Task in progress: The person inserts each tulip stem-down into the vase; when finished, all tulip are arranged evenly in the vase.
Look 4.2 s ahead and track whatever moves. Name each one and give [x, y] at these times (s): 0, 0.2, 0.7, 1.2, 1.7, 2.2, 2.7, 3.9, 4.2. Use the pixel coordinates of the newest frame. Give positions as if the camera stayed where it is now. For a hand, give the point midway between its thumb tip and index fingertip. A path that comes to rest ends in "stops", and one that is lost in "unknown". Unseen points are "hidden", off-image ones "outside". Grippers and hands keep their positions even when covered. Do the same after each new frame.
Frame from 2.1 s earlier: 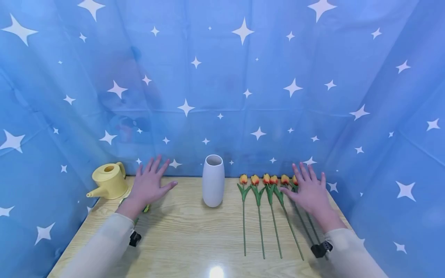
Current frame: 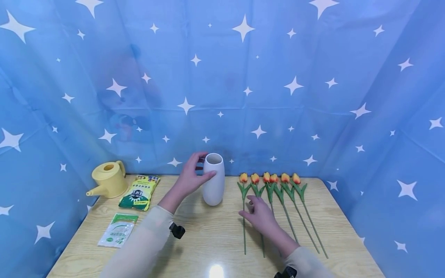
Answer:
yellow-orange tulip with green stem: [243, 200] [243, 200] [244, 200] [244, 200] [241, 200] [245, 196] [249, 192] [269, 160] [275, 147]
right hand: [249, 204] [248, 206] [248, 208] [249, 209] [250, 211] [250, 210] [250, 201] [263, 171] [268, 155]

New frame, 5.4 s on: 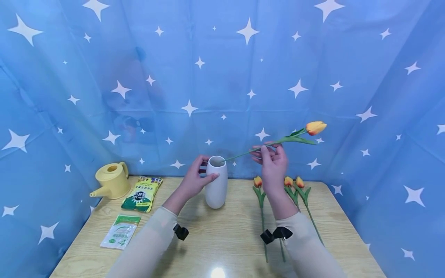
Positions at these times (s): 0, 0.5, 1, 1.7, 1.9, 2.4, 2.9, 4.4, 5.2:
yellow-orange tulip with green stem: [280, 142] [257, 139] [241, 139] [229, 142] [225, 143] [218, 149] [215, 152] [211, 158] [211, 158]
right hand: [269, 145] [251, 145] [239, 147] [230, 150] [226, 152] [223, 154] [221, 154] [232, 159] [258, 184]

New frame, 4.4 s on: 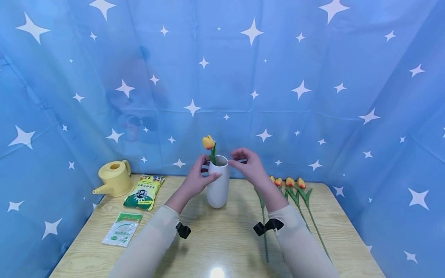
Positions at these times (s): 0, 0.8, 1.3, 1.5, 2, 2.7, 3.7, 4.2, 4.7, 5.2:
yellow-orange tulip with green stem: [262, 205] [262, 205] [262, 205] [262, 205] [262, 205] [263, 206] [259, 201] [258, 195] [266, 191] [272, 188]
right hand: [235, 158] [260, 184] [269, 199] [270, 204] [270, 211] [270, 212] [265, 206] [263, 201] [265, 198] [269, 190]

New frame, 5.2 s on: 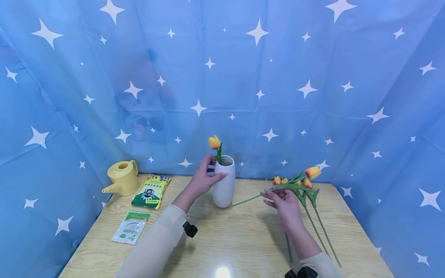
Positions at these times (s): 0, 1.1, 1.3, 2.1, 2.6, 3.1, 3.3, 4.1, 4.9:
yellow-orange tulip with green stem: [278, 188] [299, 151] [299, 148] [291, 139] [274, 135] [253, 134] [247, 135] [229, 145] [224, 156]
right hand: [275, 190] [293, 152] [293, 149] [285, 142] [268, 140] [251, 141] [244, 143] [233, 152] [232, 153]

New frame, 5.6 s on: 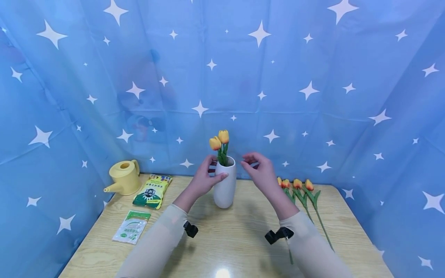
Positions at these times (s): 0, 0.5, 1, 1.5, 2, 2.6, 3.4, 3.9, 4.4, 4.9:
right hand: [246, 160] [272, 181] [286, 195] [290, 204] [289, 210] [288, 212] [288, 213] [287, 214] [284, 210] [281, 203]

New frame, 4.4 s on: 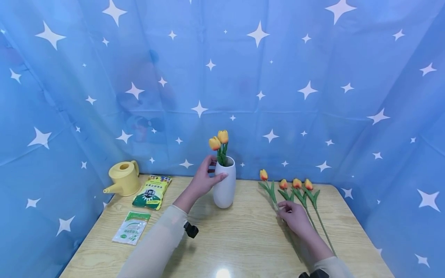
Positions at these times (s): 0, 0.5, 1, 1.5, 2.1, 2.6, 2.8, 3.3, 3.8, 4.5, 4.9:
yellow-orange tulip with green stem: [275, 201] [273, 194] [275, 191] [280, 191] [281, 192] [289, 181] [294, 175] [305, 164] [303, 155] [275, 141] [268, 141]
right hand: [283, 210] [281, 203] [279, 201] [278, 198] [277, 194] [288, 180] [294, 174] [301, 163] [296, 153] [270, 144] [264, 144]

